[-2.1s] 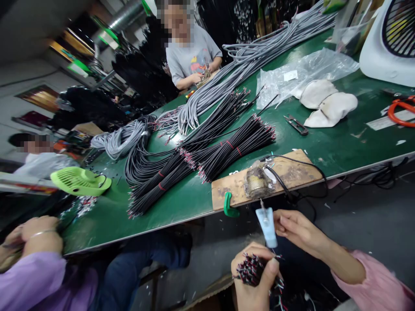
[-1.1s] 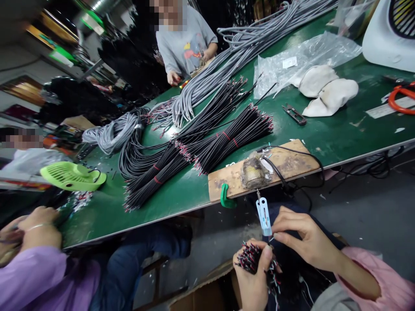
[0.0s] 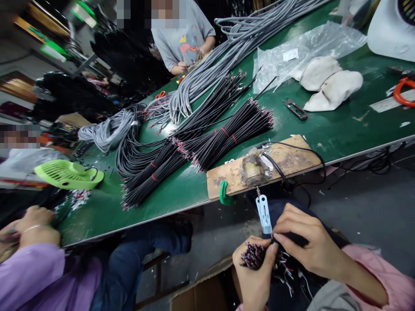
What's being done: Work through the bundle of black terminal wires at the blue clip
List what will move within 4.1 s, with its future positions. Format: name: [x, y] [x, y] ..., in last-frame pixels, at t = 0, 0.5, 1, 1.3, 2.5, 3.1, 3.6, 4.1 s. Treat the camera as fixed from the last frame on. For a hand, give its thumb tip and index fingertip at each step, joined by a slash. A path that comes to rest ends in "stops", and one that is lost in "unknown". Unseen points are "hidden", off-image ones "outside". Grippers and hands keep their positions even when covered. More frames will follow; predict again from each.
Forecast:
bundle of black terminal wires: [254, 257] [251, 252] [243, 259] [245, 251] [249, 252] [247, 266] [243, 250] [257, 250]
left hand: [274, 242]/[274, 248] [269, 241]/[268, 244] [267, 246]/[265, 247] [266, 237]/[265, 239] [268, 241]/[265, 246] [272, 252]/[270, 254] [263, 237]/[261, 241] [272, 242]/[263, 243]
right hand: [275, 234]/[276, 243] [271, 232]/[276, 243] [258, 202]/[256, 217] [266, 197]/[256, 220] [275, 229]/[271, 236] [269, 215]/[261, 226] [269, 196]/[254, 214] [270, 235]/[269, 238]

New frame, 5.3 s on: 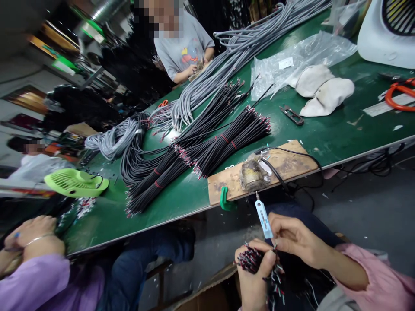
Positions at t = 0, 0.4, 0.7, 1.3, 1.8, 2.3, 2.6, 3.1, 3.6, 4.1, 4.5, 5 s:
bundle of black terminal wires: [252, 260] [244, 262] [247, 253] [263, 254] [255, 259] [254, 257] [254, 255] [248, 271] [247, 255] [261, 251] [256, 259] [255, 261]
left hand: [271, 251]/[270, 255] [267, 251]/[265, 253] [268, 244]/[267, 247] [281, 248]/[273, 250] [270, 251]/[267, 258] [271, 247]/[267, 253] [270, 245]/[267, 253] [273, 256]/[271, 259] [266, 243]/[266, 250] [280, 246]/[268, 246] [271, 251]/[267, 258] [269, 252]/[267, 260]
right hand: [273, 243]/[274, 249] [259, 205]/[257, 222] [271, 193]/[257, 212] [269, 239]/[271, 248] [271, 239]/[271, 247] [273, 237]/[274, 248] [272, 236]/[273, 247] [267, 204]/[261, 223] [272, 194]/[262, 214] [268, 245]/[270, 251] [273, 242]/[274, 250] [276, 241]/[277, 251]

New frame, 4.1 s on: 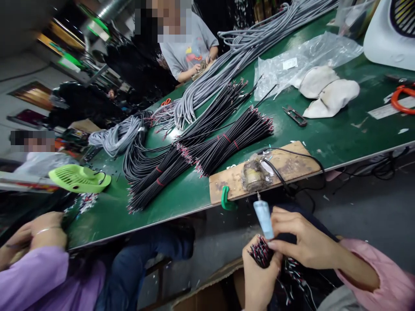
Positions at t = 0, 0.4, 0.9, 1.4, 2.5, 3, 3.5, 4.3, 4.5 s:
bundle of black terminal wires: [261, 251] [256, 259] [255, 261] [254, 264] [260, 253] [255, 257] [250, 257] stops
left hand: [280, 247]/[268, 246] [272, 251]/[267, 259] [269, 252]/[267, 260] [271, 257]/[270, 262] [276, 246]/[265, 245] [272, 250]/[263, 253] [268, 248]/[265, 254] [272, 244]/[270, 248] [270, 246]/[269, 249]
right hand: [268, 245]/[271, 251] [274, 243]/[275, 250] [276, 242]/[278, 251] [275, 241]/[277, 248] [269, 242]/[271, 247] [275, 242]/[273, 247] [275, 244]/[274, 247] [267, 202]/[258, 225] [272, 200]/[259, 218]

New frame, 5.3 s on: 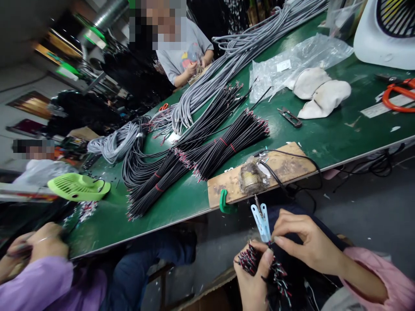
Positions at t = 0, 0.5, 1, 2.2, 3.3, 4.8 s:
bundle of black terminal wires: [250, 260] [252, 263] [248, 272] [259, 259] [252, 267] [253, 262]
left hand: [266, 248]/[264, 255] [269, 248]/[269, 253] [274, 256]/[270, 264] [277, 248]/[269, 262] [273, 259]/[268, 263] [268, 250]/[267, 257]
right hand: [272, 242]/[273, 248] [270, 241]/[273, 248] [261, 215]/[270, 226] [271, 242]/[275, 252] [267, 241]/[268, 248] [273, 241]/[276, 250]

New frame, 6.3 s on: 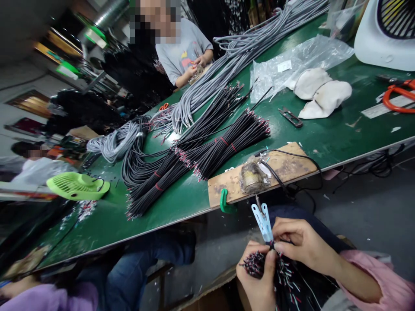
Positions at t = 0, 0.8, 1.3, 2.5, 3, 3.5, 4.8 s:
bundle of black terminal wires: [255, 264] [256, 257] [248, 266] [262, 256] [260, 262] [258, 261] hidden
right hand: [273, 245]/[270, 246] [273, 243]/[281, 256] [256, 210]/[262, 224] [267, 242]/[273, 253] [273, 242]/[271, 249] [276, 249]/[271, 255] [270, 199]/[259, 223]

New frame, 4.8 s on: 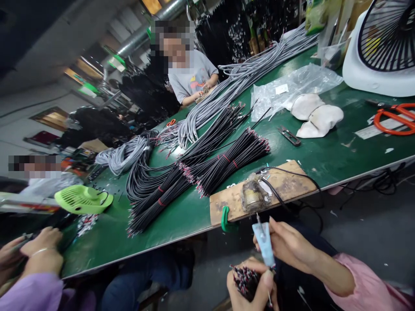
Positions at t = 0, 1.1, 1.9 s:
right hand: [270, 219]/[260, 245] [272, 261]/[274, 273] [274, 267]/[274, 276]

